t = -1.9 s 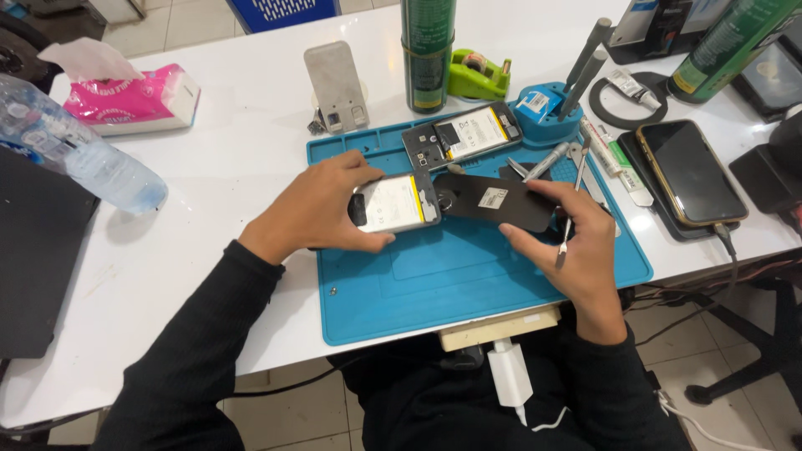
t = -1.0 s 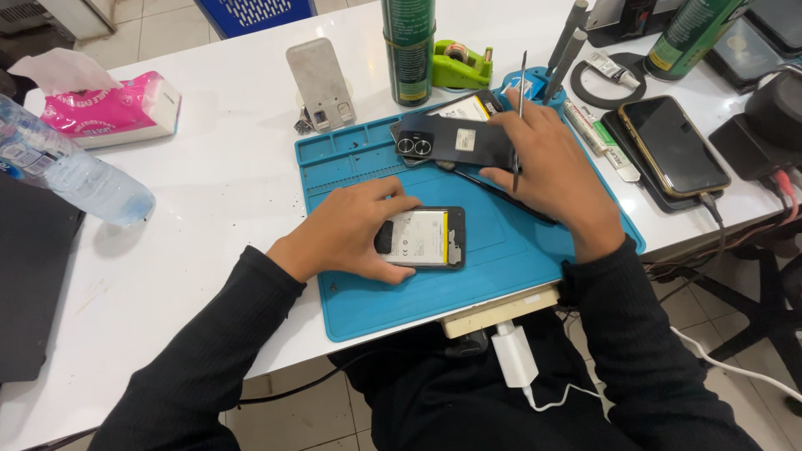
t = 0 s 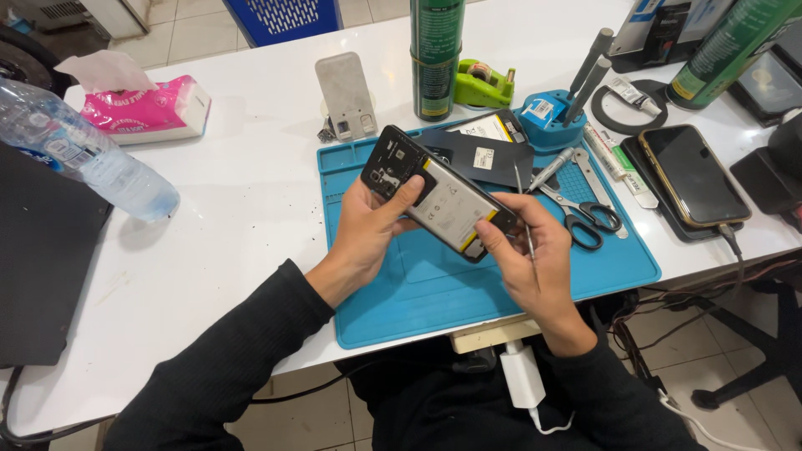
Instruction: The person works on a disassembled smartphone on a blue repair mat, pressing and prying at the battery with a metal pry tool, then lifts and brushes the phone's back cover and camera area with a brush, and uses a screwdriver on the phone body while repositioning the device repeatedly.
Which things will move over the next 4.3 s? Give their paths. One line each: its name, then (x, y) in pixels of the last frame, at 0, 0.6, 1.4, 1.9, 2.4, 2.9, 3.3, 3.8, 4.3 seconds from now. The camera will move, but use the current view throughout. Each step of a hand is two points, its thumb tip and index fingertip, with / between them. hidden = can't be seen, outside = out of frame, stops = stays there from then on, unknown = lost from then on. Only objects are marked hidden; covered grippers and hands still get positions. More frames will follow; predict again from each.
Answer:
opened smartphone with exposed battery: (439, 194) (405, 209) (410, 211) (365, 175) (368, 184) (387, 203) (398, 213) (395, 213) (391, 214)
thin metal pry tool: (526, 225) (506, 235) (494, 240) (498, 240) (501, 240) (509, 221) (496, 232) stops
silver precision screwdriver: (551, 168) (551, 168) (551, 168) (551, 168) (551, 168) (551, 168) (571, 161) (552, 189) (497, 240)
left hand: (414, 181)/(410, 172) (422, 197)/(432, 162) (427, 231)/(448, 186) (366, 181)/(402, 142) (358, 186)/(404, 152) (401, 198)/(427, 177) (414, 209)/(439, 190) (406, 200)/(432, 186) (399, 197)/(424, 187)
right hand: (482, 224)/(487, 200) (480, 258)/(472, 211) (499, 259)/(482, 229) (552, 202)/(540, 170) (493, 257)/(490, 247) (535, 198)/(535, 176) (566, 180)/(566, 175) (546, 211)/(583, 152) (484, 255)/(499, 234)

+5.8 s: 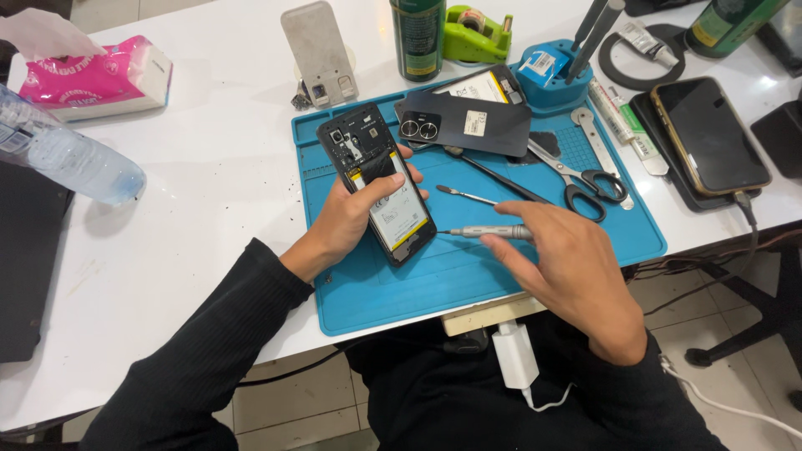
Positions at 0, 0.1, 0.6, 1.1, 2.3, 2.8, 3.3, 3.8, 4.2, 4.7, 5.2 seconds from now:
thin metal pry tool: (491, 203) (491, 203) (491, 203) (491, 203) (527, 185) (520, 210) (508, 217) (503, 209) (508, 188) (503, 209) (502, 199)
silver precision screwdriver: (495, 232) (493, 232) (489, 235) (467, 210) (499, 178) stops
left hand: (398, 178)/(410, 155) (399, 177)/(410, 155) (401, 177)/(410, 154) (403, 185)/(413, 155) (411, 188)/(419, 154) (414, 212)/(422, 159) (412, 208)/(420, 162) (413, 208)/(421, 161) (416, 211)/(425, 163) (413, 203)/(419, 161) (409, 205)/(415, 162)
right hand: (491, 252)/(504, 206) (500, 251)/(502, 205) (508, 247)/(508, 225) (487, 215)/(507, 225) (514, 196)/(520, 187) (506, 222)/(514, 205) (486, 225)/(498, 217) (483, 216)/(488, 214) (480, 205)/(493, 196) (490, 211)/(497, 208) (471, 213)/(480, 211)

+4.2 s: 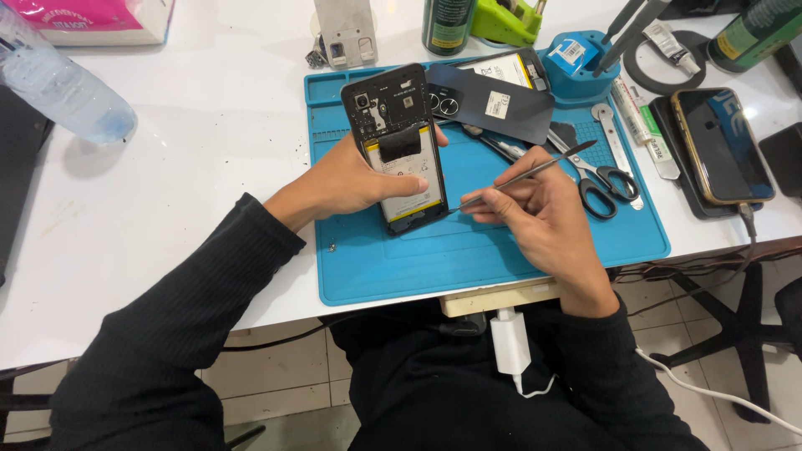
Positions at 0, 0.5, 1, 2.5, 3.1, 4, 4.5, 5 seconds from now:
thin metal pry tool: (524, 175) (516, 196) (515, 186) (455, 214) (445, 223) (453, 226) (508, 179) (517, 191)
left hand: (424, 190)/(439, 141) (420, 181)/(430, 140) stops
right hand: (489, 191)/(503, 184) (498, 198)/(506, 196) (480, 198)/(489, 197) (459, 226)/(452, 208) (442, 232)/(451, 215) (441, 226)/(441, 209) (488, 192)/(488, 202) (487, 199)/(484, 195)

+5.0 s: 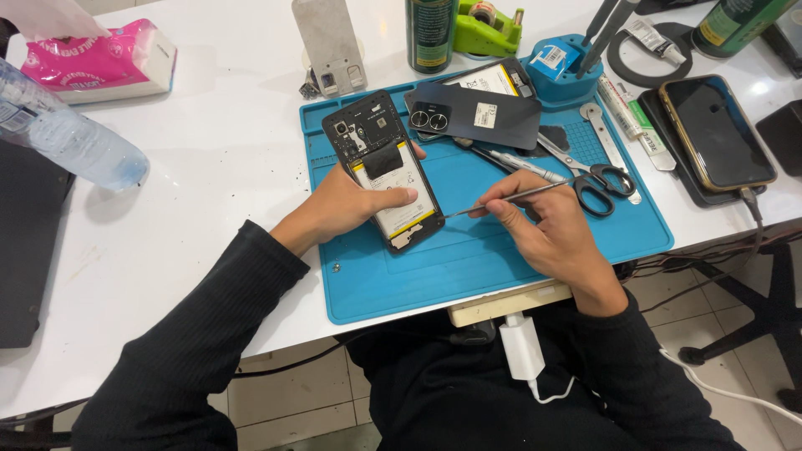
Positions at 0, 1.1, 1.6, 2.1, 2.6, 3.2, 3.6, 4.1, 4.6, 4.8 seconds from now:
thin metal pry tool: (514, 197) (506, 174) (506, 174) (459, 225) (446, 235) (528, 200) (519, 200) stops
right hand: (485, 207)/(483, 204) (472, 190)/(469, 199) (481, 182)/(474, 193) (463, 233)/(455, 221) (440, 245)/(448, 229) (503, 201)/(485, 201) (490, 209)/(486, 206) (490, 207)/(482, 207) stops

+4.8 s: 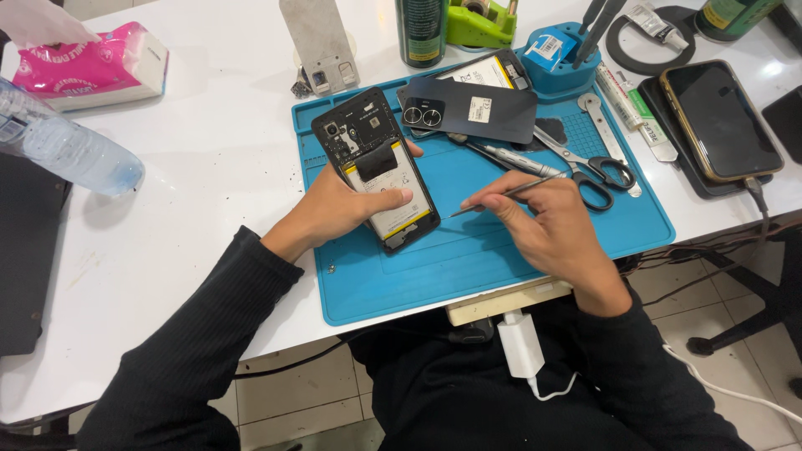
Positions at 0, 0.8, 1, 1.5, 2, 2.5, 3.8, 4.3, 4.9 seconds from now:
opened smartphone with exposed battery: (375, 170) (375, 171) (375, 171) (375, 171) (374, 172) (375, 170) (338, 131) (432, 214) (443, 243)
thin metal pry tool: (511, 193) (514, 176) (521, 184) (452, 237) (434, 236) (436, 232) (443, 219) (501, 223) (501, 232)
left hand: (411, 198)/(415, 155) (410, 200)/(413, 157) (410, 201)/(414, 158) (410, 201)/(414, 157) (411, 199)/(415, 156) (410, 199)/(414, 155) (379, 139)/(380, 97) (360, 164)/(409, 132) (419, 240)/(420, 216)
right hand: (482, 198)/(473, 203) (496, 174)/(481, 191) (523, 172)/(501, 190) (441, 245)/(441, 223) (433, 244)/(442, 229) (426, 245)/(442, 231) (412, 241)/(433, 189) (478, 268)/(475, 183) (494, 279)/(471, 208)

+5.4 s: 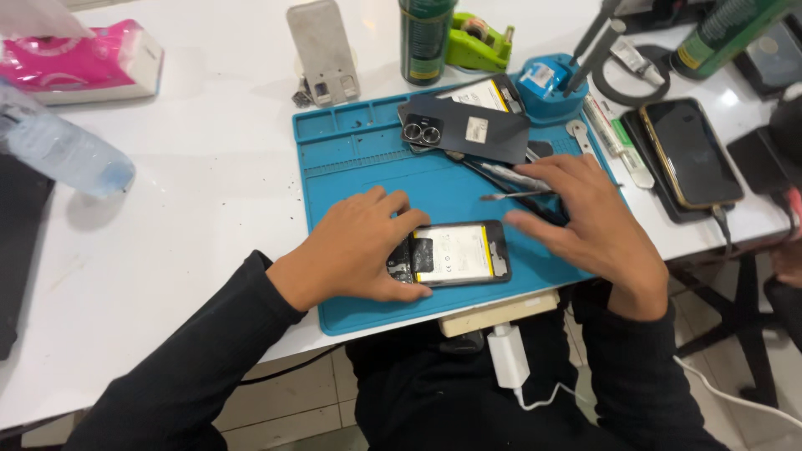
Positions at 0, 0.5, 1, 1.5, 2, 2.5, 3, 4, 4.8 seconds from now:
opened smartphone with exposed battery: (445, 254) (443, 246) (443, 246) (443, 246) (443, 246) (443, 246) (441, 243) (434, 244) (426, 236)
thin metal pry tool: (541, 193) (493, 188) (468, 199) stops
silver precision screwdriver: (520, 179) (520, 179) (520, 179) (517, 179) (568, 169) (602, 171) (603, 178) (608, 181) (588, 187)
left hand: (424, 296)/(421, 223) (403, 214)/(393, 184) (342, 141)/(337, 149) (340, 215)/(334, 206) (325, 257)/(326, 247) (343, 229)/(332, 211) (409, 276)/(429, 234) (411, 289)/(423, 240) (303, 247)/(309, 233)
right hand: (511, 229)/(519, 172) (497, 207)/(492, 186) (480, 214)/(468, 190) (519, 181)/(526, 177) (536, 157)/(544, 153) (549, 149)/(555, 150) (542, 161)/(551, 161) (548, 165)/(554, 164) (562, 165)/(566, 171)

